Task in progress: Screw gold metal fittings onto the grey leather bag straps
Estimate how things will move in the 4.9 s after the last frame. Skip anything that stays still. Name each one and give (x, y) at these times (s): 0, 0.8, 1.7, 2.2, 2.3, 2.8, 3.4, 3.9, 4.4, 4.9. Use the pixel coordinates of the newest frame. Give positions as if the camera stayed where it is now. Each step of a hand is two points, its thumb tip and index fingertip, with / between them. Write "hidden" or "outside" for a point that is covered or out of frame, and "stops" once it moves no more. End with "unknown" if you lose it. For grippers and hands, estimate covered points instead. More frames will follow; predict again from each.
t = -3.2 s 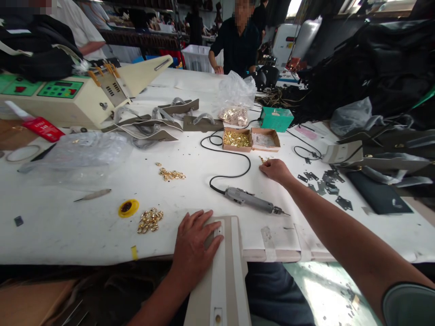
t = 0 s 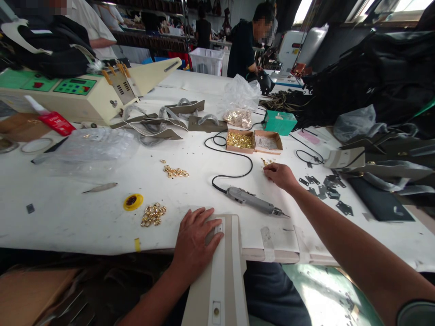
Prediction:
grey leather bag panel with wrapped handle: (219, 269) (219, 271) (222, 279) (225, 283) (226, 283) (226, 285) (224, 281) (224, 278) (226, 281) (226, 284)
grey electric screwdriver: (254, 201) (254, 201) (254, 201) (254, 201) (254, 201) (254, 201) (254, 201) (253, 201) (246, 196) (238, 203)
left hand: (217, 232)/(221, 222) (217, 232)/(221, 223) (220, 235)/(222, 224) (223, 236)/(222, 225) stops
right hand: (266, 172)/(263, 171) (265, 171)/(263, 171) (266, 171)/(266, 173) (229, 229)/(231, 232) (225, 235)/(226, 239) (224, 232)/(225, 234) (224, 230)/(226, 233) (253, 208)/(256, 197) (237, 203)/(236, 209) (215, 212)/(227, 218)

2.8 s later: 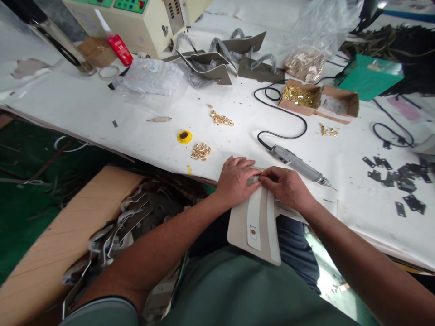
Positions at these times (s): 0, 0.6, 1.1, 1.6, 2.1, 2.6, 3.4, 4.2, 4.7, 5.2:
grey leather bag panel with wrapped handle: (254, 216) (253, 214) (253, 212) (255, 215) (254, 216) (255, 216) (253, 217) (248, 208) (251, 212) (254, 215)
grey electric screwdriver: (298, 164) (298, 164) (297, 163) (323, 137) (310, 144) (308, 144) (300, 151) (282, 154) (303, 167) (303, 167)
left hand: (259, 182)/(260, 174) (260, 182)/(260, 173) (260, 183)/(260, 174) (261, 183)/(261, 175) (262, 183)/(261, 175) (262, 184)/(260, 176) (261, 183)/(259, 175) (254, 184)/(254, 178) (257, 193)/(252, 187) (250, 195)/(251, 193)
right hand: (262, 179)/(261, 181) (262, 177)/(262, 181) (295, 169)/(300, 159) (308, 143)/(297, 154) (276, 148)/(280, 161) (272, 153)/(277, 167) (263, 160)/(270, 164) (279, 160)/(283, 153) (275, 206)/(277, 189) (275, 230)/(269, 213)

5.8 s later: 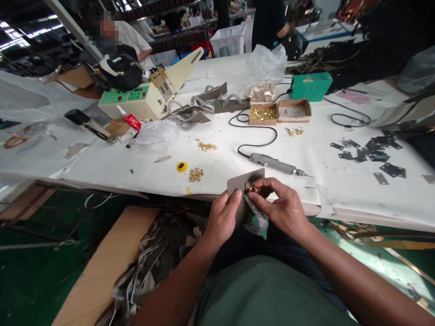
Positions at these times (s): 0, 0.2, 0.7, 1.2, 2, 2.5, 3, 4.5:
grey leather bag panel with wrapped handle: (245, 199) (245, 198) (247, 194) (244, 193) (248, 194) (238, 190) (240, 193) hidden
left hand: (240, 192)/(246, 191) (241, 190)/(247, 191) (256, 204)/(251, 194) (254, 200)/(247, 191) (243, 191)/(247, 185) (243, 190)/(242, 193) (239, 190)/(240, 199) unknown
right hand: (251, 194)/(253, 191) (254, 198)/(248, 192) (253, 193)/(252, 189) (249, 190)/(246, 187) (267, 179)/(271, 174) (254, 208)/(252, 204) (254, 214)/(246, 213) outside

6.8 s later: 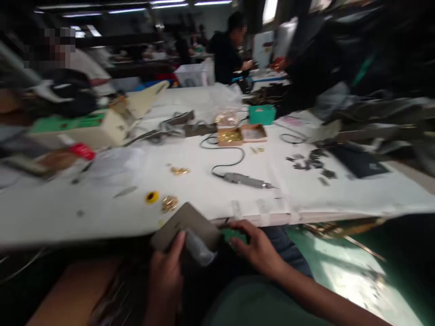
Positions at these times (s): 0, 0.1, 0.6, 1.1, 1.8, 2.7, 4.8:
grey leather bag panel with wrapped handle: hidden (189, 247) (193, 249) (184, 254) (178, 260) (176, 262) (201, 248)
gold metal ring fitting: hidden hidden hidden hidden (174, 204) (187, 198) (200, 239)
right hand: (230, 242)/(227, 230) (227, 240)/(224, 228) (206, 240)/(205, 229) (193, 237)/(193, 231) (176, 205)/(174, 206) (189, 200)/(190, 200) (205, 259)/(202, 246)

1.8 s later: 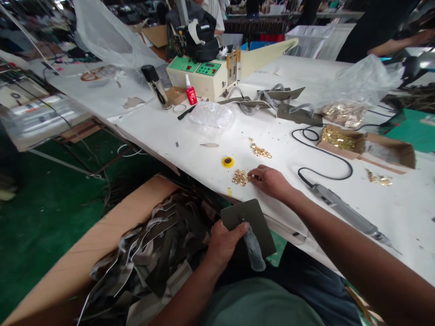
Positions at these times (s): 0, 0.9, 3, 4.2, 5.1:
grey leather bag panel with wrapped handle: (249, 232) (252, 235) (301, 254) (315, 268) (310, 239)
gold metal ring fitting: (249, 177) (264, 179) (299, 242) hidden hidden
left hand: (250, 224)/(247, 217) (254, 228)/(249, 219) outside/(313, 253) (307, 221)/(305, 202) (301, 213)/(308, 201)
right hand: (252, 178)/(249, 178) (266, 182)/(265, 181) (305, 270)/(291, 246) (318, 229)/(315, 231) (310, 217)/(317, 223)

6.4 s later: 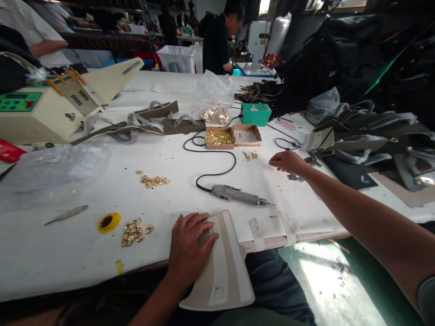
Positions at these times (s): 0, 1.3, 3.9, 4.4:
grey leather bag panel with wrapped handle: (219, 261) (221, 259) hidden (226, 255)
right hand: (271, 162)/(271, 167) (246, 159)/(245, 160) (254, 171)/(256, 170) (219, 222)/(221, 226)

